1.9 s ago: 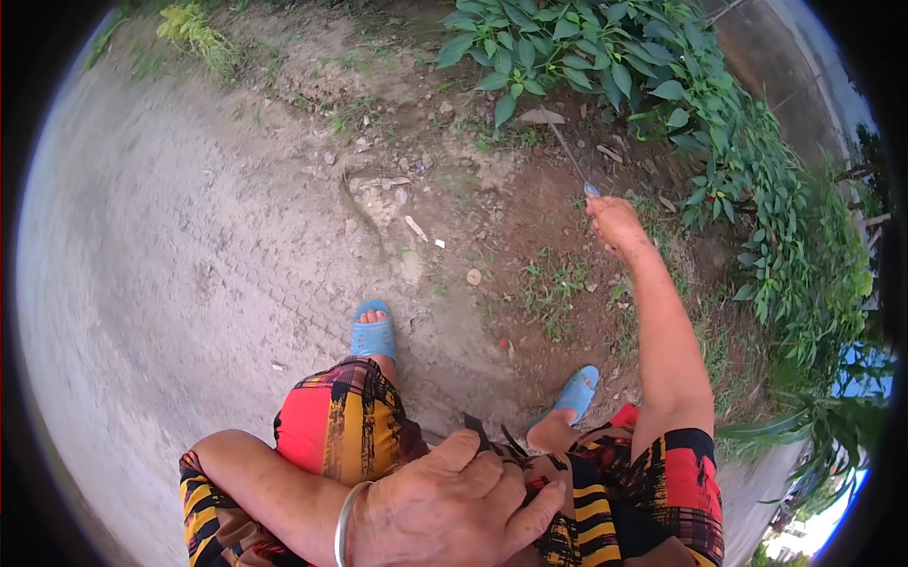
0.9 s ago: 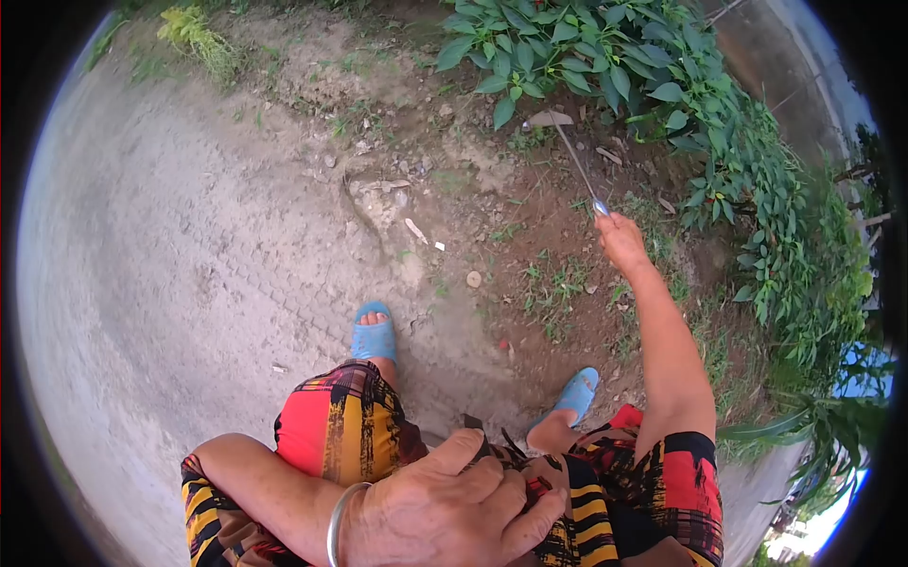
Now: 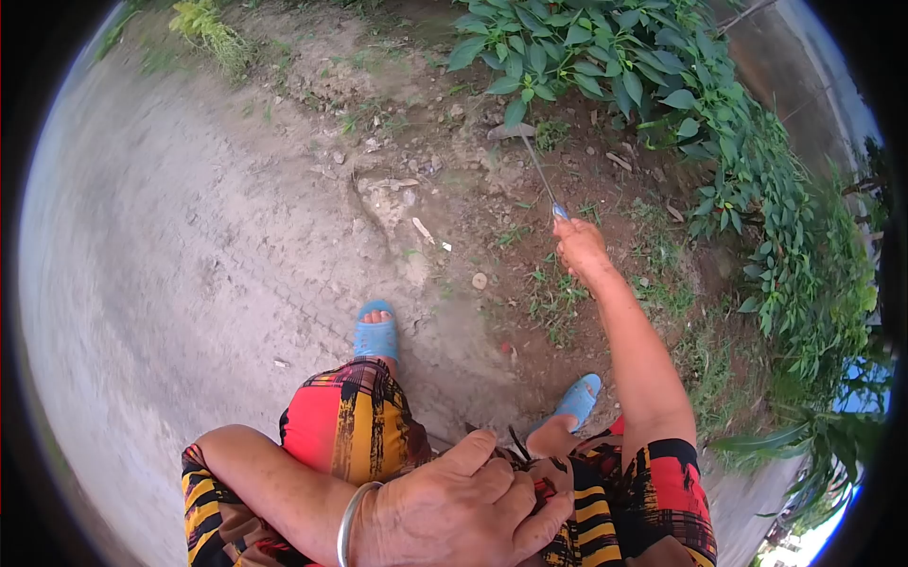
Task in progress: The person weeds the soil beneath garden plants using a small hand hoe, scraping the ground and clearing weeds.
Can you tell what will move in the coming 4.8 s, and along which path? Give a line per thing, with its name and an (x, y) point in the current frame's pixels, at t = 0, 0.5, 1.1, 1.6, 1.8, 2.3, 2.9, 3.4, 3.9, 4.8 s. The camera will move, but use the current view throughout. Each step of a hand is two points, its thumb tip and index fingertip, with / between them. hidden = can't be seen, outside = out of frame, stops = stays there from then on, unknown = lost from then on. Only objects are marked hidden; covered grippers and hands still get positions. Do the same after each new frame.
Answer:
small hand hoe with blue metal handle: (546, 184) (574, 212) (556, 184) (529, 176) (527, 162) (549, 163) (531, 174) (547, 183) (638, 268) (637, 339)
left hand: (525, 520)/(568, 490) (512, 516)/(550, 490) (510, 520)/(555, 495) (507, 525)/(551, 495) (510, 522)/(554, 493) (517, 529)/(566, 493) (531, 514)/(536, 479) (550, 517)/(549, 487) (366, 463)/(346, 391) (274, 537)/(280, 489)
right hand: (557, 216)/(557, 233) (602, 249)/(602, 266) (574, 222)/(584, 229) (549, 213)/(565, 217) (547, 202)/(562, 206) (565, 199)/(568, 211) (557, 208)/(557, 222) (574, 216)/(577, 233) (662, 300)/(669, 304) (632, 387)/(621, 389)

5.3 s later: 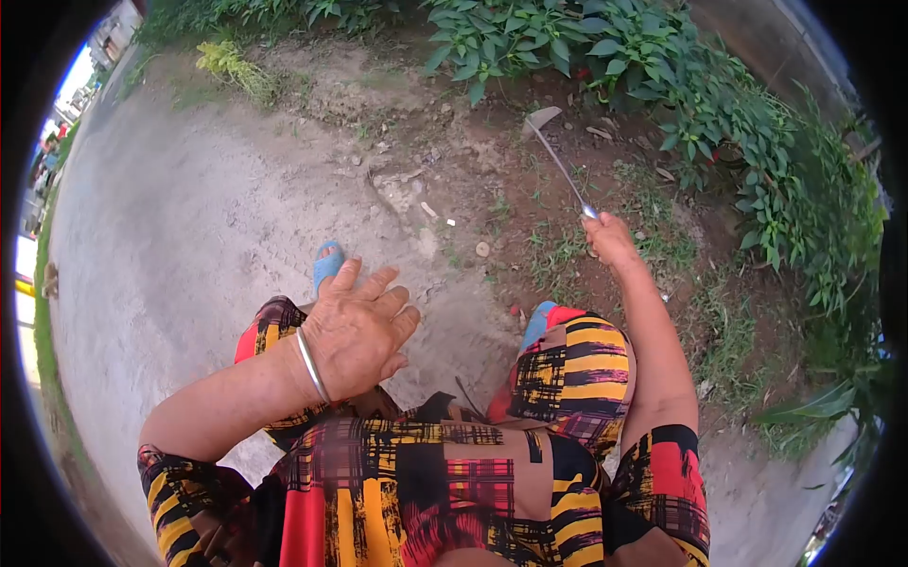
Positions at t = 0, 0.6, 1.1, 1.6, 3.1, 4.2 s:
small hand hoe with blue metal handle: (572, 183) (551, 218) (523, 235) (537, 236) (396, 121) (359, 101)
left hand: (395, 358)/(408, 311) (398, 321)/(418, 279) (384, 295)/(399, 253) (400, 300)/(410, 267) (399, 135)/(408, 141) (360, 102)/(366, 114)
right hand: (585, 215)/(585, 226) (567, 247)/(578, 255) (550, 262)/(564, 266) (563, 263)/(568, 278) (502, 328)/(494, 336) (437, 375)/(430, 379)

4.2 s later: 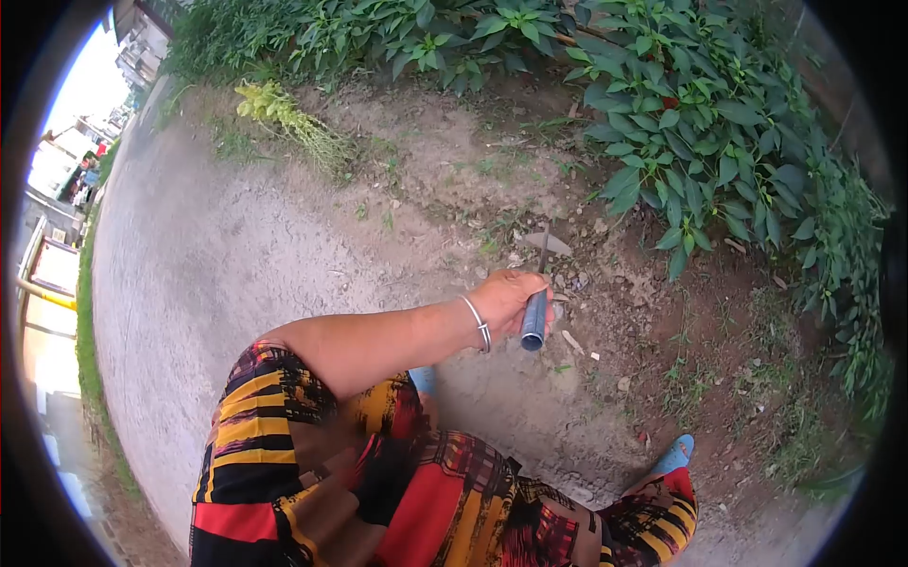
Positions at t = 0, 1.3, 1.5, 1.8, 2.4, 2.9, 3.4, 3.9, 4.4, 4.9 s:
small hand hoe with blue metal handle: (541, 272) (347, 331) (367, 322) (409, 244) (471, 179) (466, 178) (381, 203) (333, 213) (493, 163) (653, 125)
left hand: (546, 279)/(551, 294) (348, 342)/(361, 350) (361, 335)/(377, 350) (394, 268)/(409, 280) (445, 201)/(452, 209) (448, 194)/(457, 204) (379, 224)/(382, 241) (341, 250)/(350, 256) (202, 322)/(219, 306) (232, 284)/(241, 270)
right hand: (575, 507)/(566, 507) (531, 511)/(523, 508) (531, 496)/(523, 495) (529, 444)/(520, 445) (512, 439)/(503, 439) (472, 452)/(465, 451) (624, 426)/(619, 427) (282, 264)/(337, 234) (498, 182)/(514, 180) (668, 134)/(658, 143)

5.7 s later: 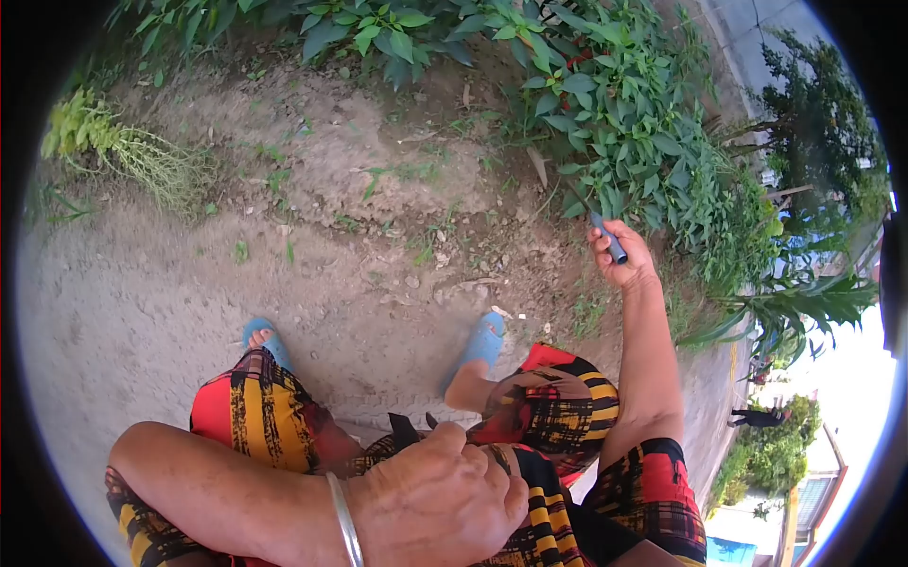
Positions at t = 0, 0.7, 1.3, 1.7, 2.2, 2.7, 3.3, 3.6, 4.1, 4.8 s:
small hand hoe with blue metal handle: (585, 203) (539, 191) (539, 194) (534, 202) (529, 210) (529, 196) (543, 176) (534, 201) (542, 198) (539, 210)
long green weed stalk: hidden hidden (522, 105) (514, 105) (511, 150) (492, 189) stops
left hand: (491, 502)/(506, 475) (496, 416)/(505, 381) (494, 398)/(507, 361) (496, 387)/(510, 352) (490, 374)/(499, 348) (494, 365)/(500, 342) (472, 358)/(480, 342) (478, 343)/(488, 327) (506, 363)/(520, 351) (512, 415)/(528, 373)
right hand: (606, 218)/(604, 223) (529, 206)/(529, 212) (527, 212)/(529, 217) (522, 221)/(525, 227) (518, 233)/(518, 236) (516, 218)/(516, 225) (549, 185)/(542, 191) (530, 211)/(523, 219) (535, 218)/(528, 225) (532, 229)/(528, 237)

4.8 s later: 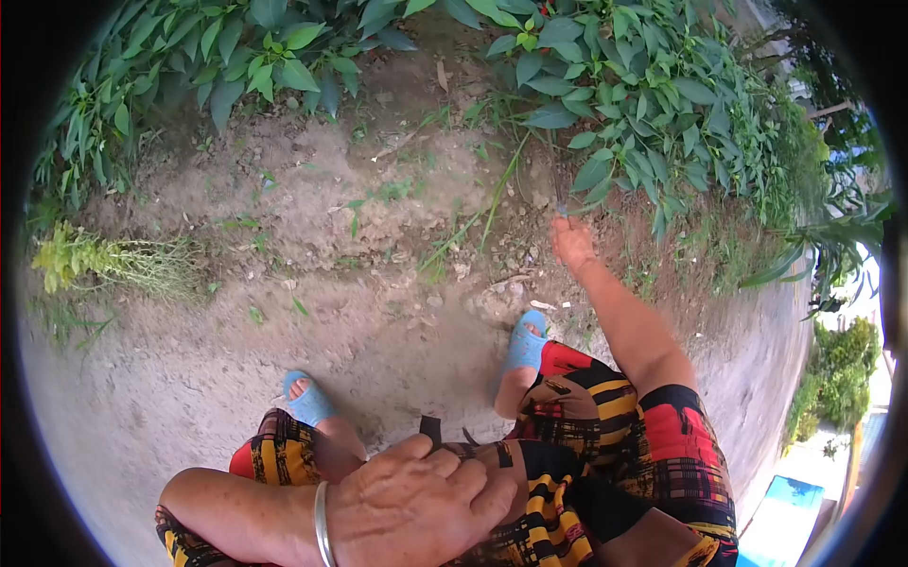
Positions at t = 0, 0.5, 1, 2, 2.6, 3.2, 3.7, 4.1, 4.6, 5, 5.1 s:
small hand hoe with blue metal handle: (558, 190) (537, 203) (535, 187) (562, 184) (543, 155) (527, 170) (523, 167) (519, 157) stops
left hand: (487, 534)/(507, 489) (481, 532)/(503, 488) (486, 532)/(507, 488) (483, 529)/(498, 490) (472, 519)/(487, 479) (475, 519)/(491, 470) (473, 518)/(485, 475) (453, 493)/(473, 444) (460, 493)/(484, 457) (472, 515)/(490, 470) (466, 503)/(492, 462)
right hand: (554, 215)/(551, 224) (535, 235)/(529, 243) (539, 214)/(533, 228) (568, 196)/(561, 209) (540, 163)/(535, 176) (530, 181)/(527, 197) (525, 181)/(521, 197) (523, 171)/(516, 185) (518, 182)/(512, 198) stops

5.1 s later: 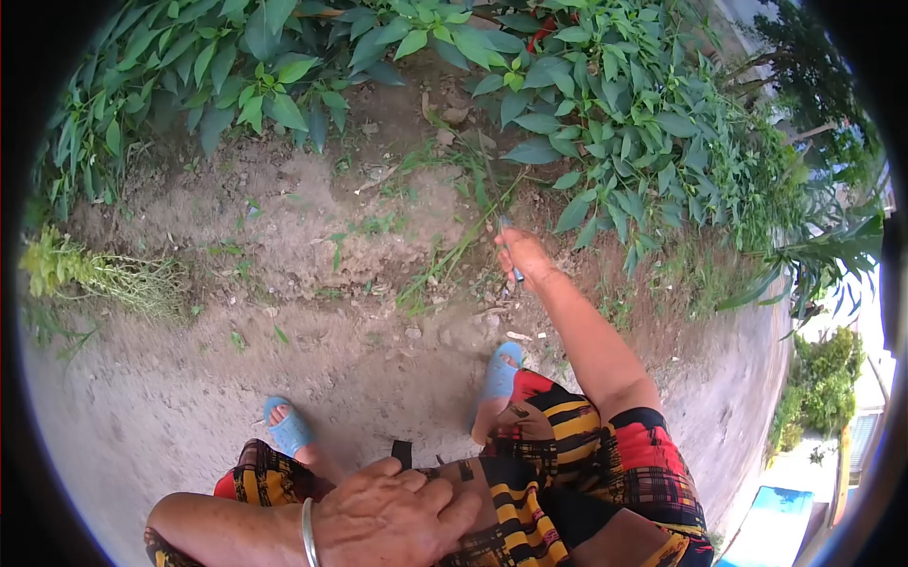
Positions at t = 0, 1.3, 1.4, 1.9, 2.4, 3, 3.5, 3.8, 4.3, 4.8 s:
small hand hoe with blue metal handle: (494, 196) (519, 198) (506, 185) (498, 186) (538, 184) (530, 184) (539, 191) (538, 188) (522, 176) (481, 178)
left hand: (449, 529)/(473, 492) (449, 553)/(465, 513) (451, 553)/(468, 513) (421, 530)/(449, 491) (415, 508)/(437, 470) (405, 491)/(430, 460) (408, 487)/(430, 451) (410, 484)/(434, 449) (412, 479)/(436, 447) (422, 500)/(445, 470)
right hand: (502, 223)/(496, 239) (535, 229)/(527, 245) (517, 212)/(510, 228) (513, 216)/(507, 233) (545, 182)/(536, 191) (537, 182)/(525, 193) (548, 195)/(536, 205) (546, 189)/(535, 201) (532, 180)/(521, 191) (493, 183)/(485, 199)

